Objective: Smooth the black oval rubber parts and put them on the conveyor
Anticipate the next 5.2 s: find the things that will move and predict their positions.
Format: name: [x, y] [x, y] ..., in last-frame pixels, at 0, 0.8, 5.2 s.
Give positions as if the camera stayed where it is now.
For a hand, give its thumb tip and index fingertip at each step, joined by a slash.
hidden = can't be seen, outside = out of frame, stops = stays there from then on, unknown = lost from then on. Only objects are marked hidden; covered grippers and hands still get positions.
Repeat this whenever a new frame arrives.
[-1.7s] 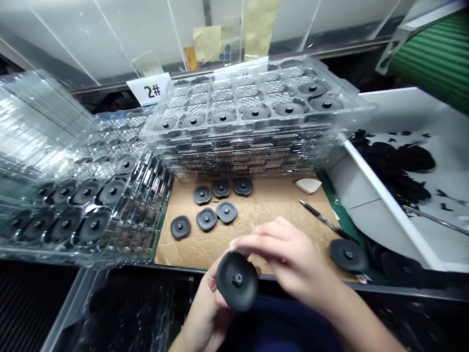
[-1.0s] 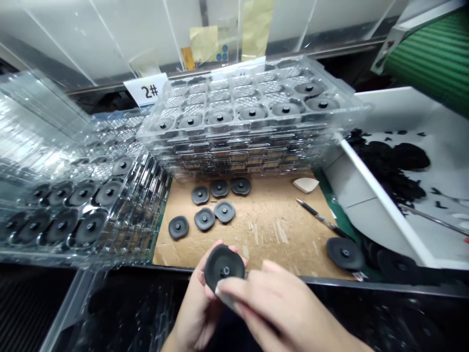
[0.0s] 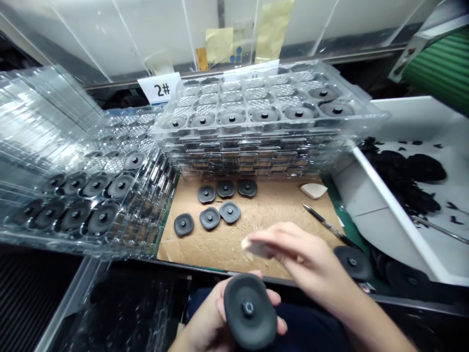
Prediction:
black oval rubber part: [250, 311] [252, 287] hidden
cream triangular sponge: [256, 248] [271, 241] [271, 241]
left hand: [245, 298]/[261, 275] [254, 312]/[225, 249] [223, 241]/[238, 235]
right hand: [269, 252]/[248, 252] [278, 277]/[271, 265] unknown

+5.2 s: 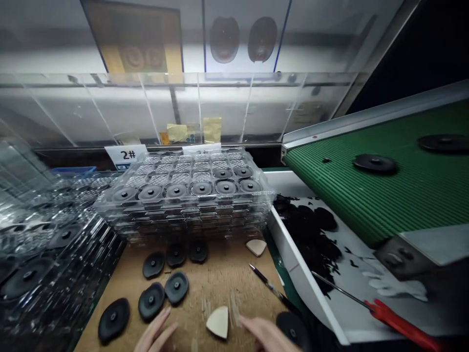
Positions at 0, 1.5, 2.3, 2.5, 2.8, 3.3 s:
cream triangular sponge: [218, 322] [218, 322] outside outside outside [188, 325]
left hand: [159, 336]/[179, 321] outside outside/[161, 341] outside/[169, 351] unknown

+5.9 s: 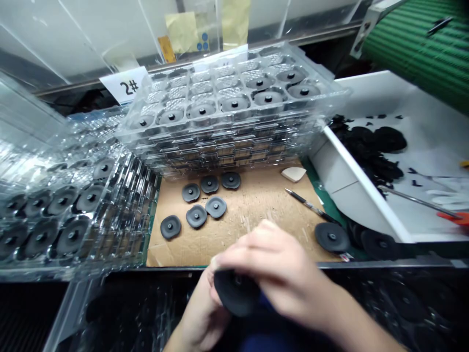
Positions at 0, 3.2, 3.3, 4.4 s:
black oval rubber part: [237, 286] [232, 281] [234, 281] [247, 283]
cream triangular sponge: [217, 263] [220, 263] [212, 273] [262, 228]
left hand: [221, 286]/[227, 245] [220, 271]/[226, 241] unknown
right hand: [245, 265]/[223, 268] [250, 270]/[230, 249] [240, 294]/[215, 277] [270, 283]/[264, 271]

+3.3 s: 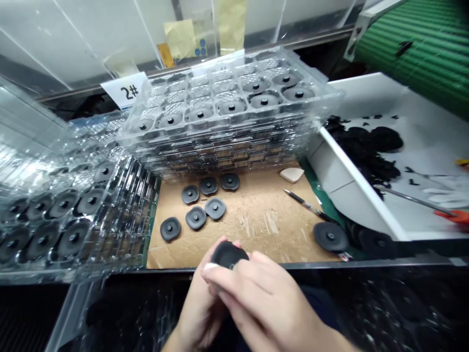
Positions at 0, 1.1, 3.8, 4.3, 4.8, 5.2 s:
black oval rubber part: [230, 278] [244, 280] outside outside outside hidden
black oval rubber part: hidden hidden hidden [380, 135] [287, 256] [270, 265]
cream triangular sponge: [210, 272] [261, 228] stops
right hand: [236, 290]/[212, 274] [267, 281]/[261, 269] [367, 150]/[369, 138] [356, 146]/[361, 137] [281, 288]/[290, 231] [277, 315]/[266, 238]

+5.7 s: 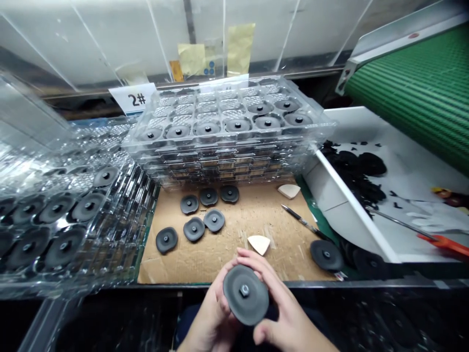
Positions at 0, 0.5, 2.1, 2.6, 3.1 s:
black oval rubber part: [245, 293] [215, 274] [256, 305] [246, 303] [237, 300]
cream triangular sponge: [259, 243] [251, 250] [284, 270] [219, 340] [267, 245]
left hand: [228, 300]/[242, 261] [203, 279]/[208, 254] [231, 315]/[246, 267] unknown
right hand: [257, 341]/[242, 260] [253, 251]/[245, 243] [287, 273]/[276, 260] [250, 343]/[229, 331] [266, 251]/[257, 242]

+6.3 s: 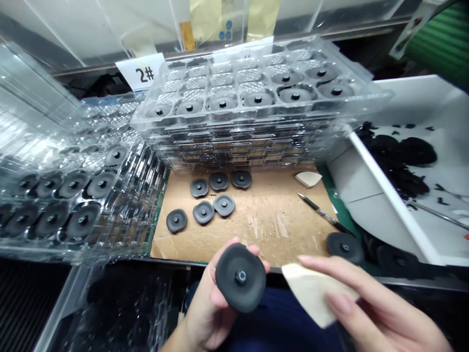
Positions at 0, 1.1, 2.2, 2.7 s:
black oval rubber part: [240, 278] [237, 284] [250, 299] [238, 276]
cream triangular sponge: [317, 292] [275, 266] [225, 271] [284, 248]
left hand: [225, 300]/[237, 244] [214, 295]/[233, 251] [227, 303]/[249, 255] [215, 291]/[233, 245]
right hand: [310, 286]/[293, 264] [276, 262]/[262, 246] [264, 279]/[234, 276] [279, 252]/[268, 240]

